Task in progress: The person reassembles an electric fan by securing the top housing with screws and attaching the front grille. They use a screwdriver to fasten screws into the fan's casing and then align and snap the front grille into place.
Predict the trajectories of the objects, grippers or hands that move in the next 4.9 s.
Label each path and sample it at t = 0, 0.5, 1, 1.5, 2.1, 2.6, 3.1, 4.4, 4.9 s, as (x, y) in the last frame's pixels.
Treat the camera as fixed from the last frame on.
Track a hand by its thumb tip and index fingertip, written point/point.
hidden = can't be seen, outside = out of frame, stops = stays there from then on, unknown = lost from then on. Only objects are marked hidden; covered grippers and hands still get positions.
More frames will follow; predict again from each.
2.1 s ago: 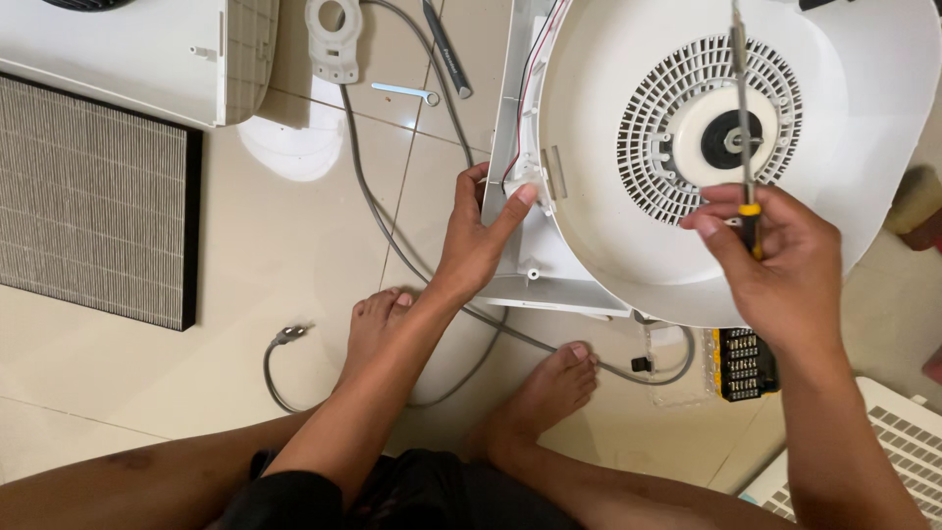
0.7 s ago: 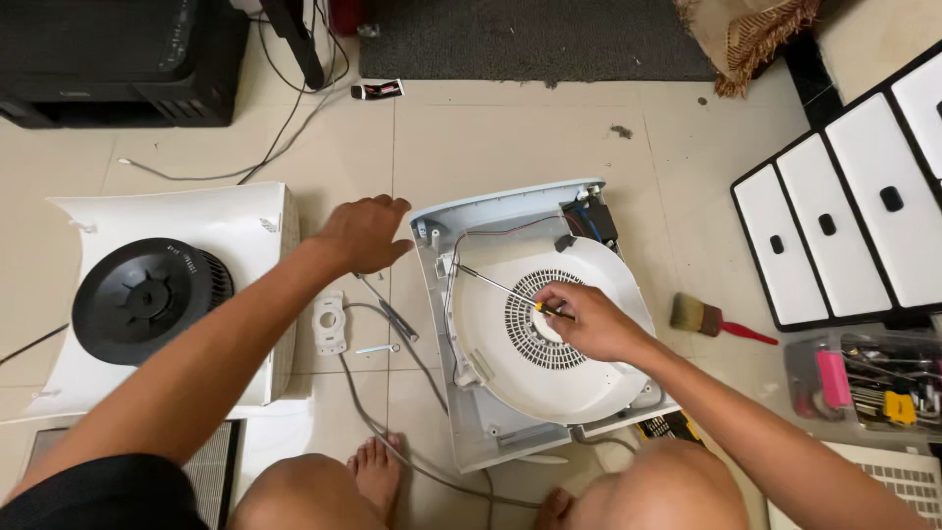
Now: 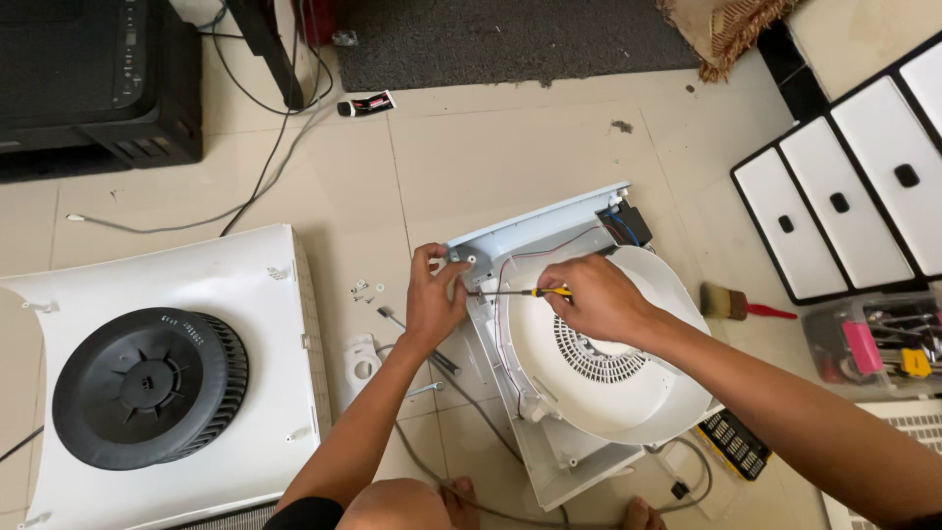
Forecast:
yellow and black screwdriver: (530, 293) (508, 258) (495, 246) (491, 242) (484, 242) (474, 246) (459, 256) hidden hidden
left hand: (459, 280)/(467, 266) (459, 282)/(447, 257) (461, 273)/(452, 261) (460, 265)/(456, 258) (460, 266)/(454, 259) (461, 266)/(455, 259) (459, 271)/(453, 264) (453, 273)/(451, 266) (456, 271)/(441, 271)
right hand: (550, 295)/(546, 288) (532, 260)/(527, 252) (518, 246)/(509, 238) (511, 240)/(504, 238) (506, 234)/(500, 233) (512, 230)/(511, 232) (489, 234)/(486, 234) (463, 256)/(462, 250) (480, 257)/(477, 250)

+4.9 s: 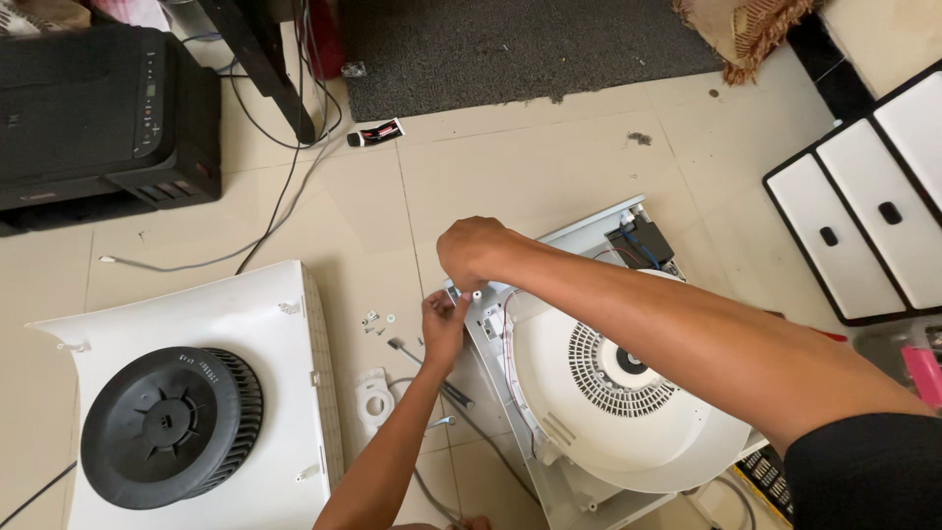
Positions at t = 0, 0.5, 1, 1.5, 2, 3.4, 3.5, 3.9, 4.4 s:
left hand: (466, 294)/(452, 295) (474, 295)/(470, 286) stops
right hand: (481, 282)/(478, 276) (497, 265)/(494, 268) (486, 278)/(482, 272) (493, 275)/(492, 270) (497, 272)/(496, 270) (484, 272)/(486, 267) (484, 272)/(487, 267) (496, 274)/(496, 274) (485, 276)/(484, 271)

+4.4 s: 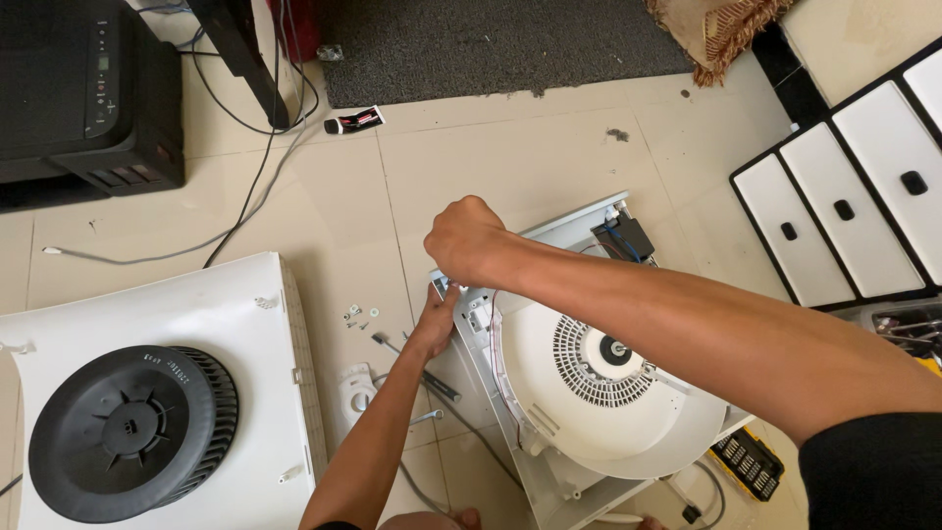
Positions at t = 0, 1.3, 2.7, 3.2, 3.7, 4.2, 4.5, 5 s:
right hand: (472, 267)/(471, 262) (492, 255)/(482, 253) (494, 256)/(493, 258) (473, 264)/(472, 260) (493, 262)/(491, 261) (467, 256)/(470, 256) (467, 271)/(471, 261) (491, 257)/(494, 256)

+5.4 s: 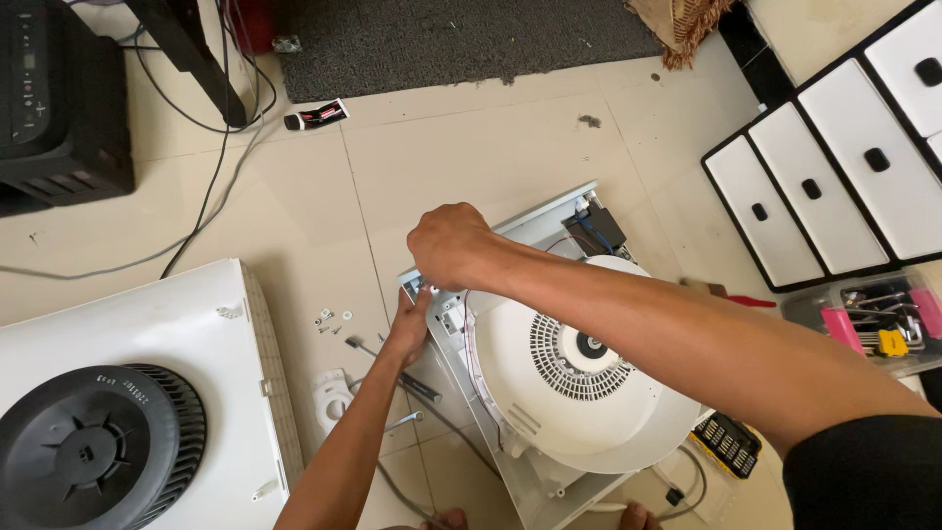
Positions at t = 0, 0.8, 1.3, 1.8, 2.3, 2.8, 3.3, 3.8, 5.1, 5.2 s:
right hand: (452, 266)/(448, 262) (451, 268)/(451, 263) (425, 274)/(422, 272) (443, 265)/(447, 264) (424, 273)/(422, 268) (430, 258)/(441, 248) (444, 244)/(439, 245) (436, 274)/(435, 263) (421, 275)/(430, 266) (431, 277)/(432, 264)

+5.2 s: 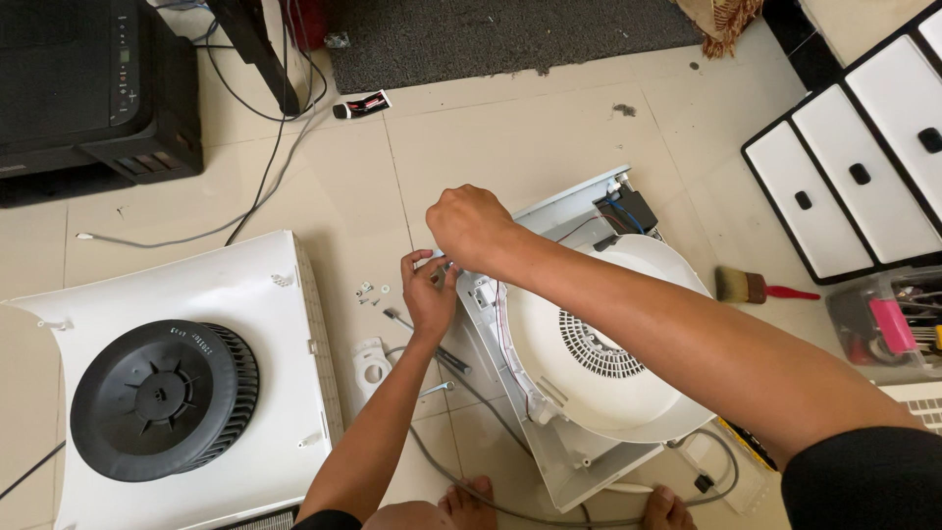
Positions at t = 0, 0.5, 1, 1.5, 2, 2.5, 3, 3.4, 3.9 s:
right hand: (463, 249)/(464, 237) (454, 249)/(454, 237) (462, 242)/(459, 233) (462, 247)/(463, 234) (460, 240)/(455, 228) (459, 241)/(452, 225) (464, 237)/(461, 229) (460, 229)/(458, 224) (439, 228)/(451, 203)

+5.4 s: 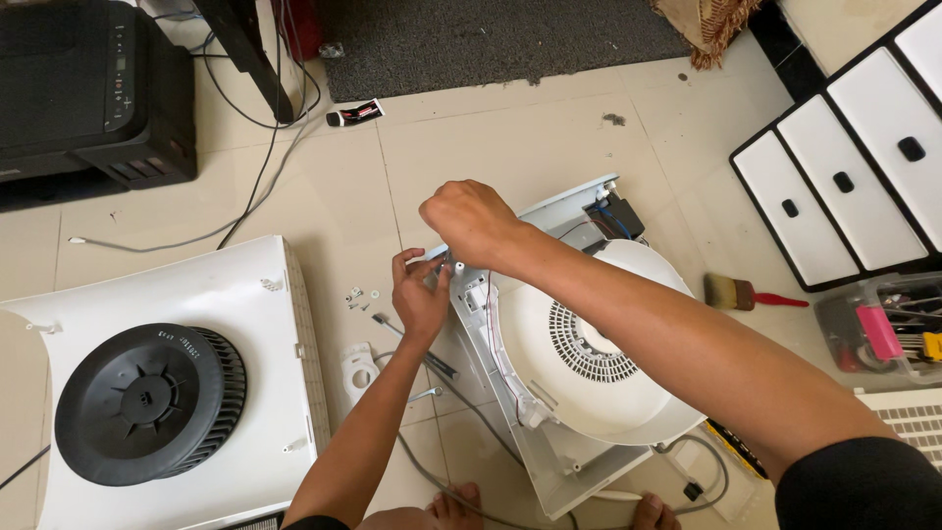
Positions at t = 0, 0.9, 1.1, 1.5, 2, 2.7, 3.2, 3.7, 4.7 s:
yellow and black screwdriver: hidden (460, 239) (482, 256) (532, 292) (531, 283) (536, 279) (566, 239) (583, 244) (676, 221)
left hand: (446, 269)/(441, 261) (448, 269)/(440, 265) (434, 270)/(432, 261) (394, 288)/(384, 284) (399, 299)/(396, 289) (403, 294)/(399, 288) (400, 288)/(398, 285) (395, 228)/(396, 224) (467, 192)/(456, 174)
right hand: (460, 234)/(452, 228) (477, 236)/(480, 230) (498, 255)/(506, 250) (550, 289)/(548, 289) (560, 288)/(559, 286) (566, 285)/(565, 284) (599, 241)/(598, 240) (620, 251)/(616, 248) (702, 223)/(707, 216)

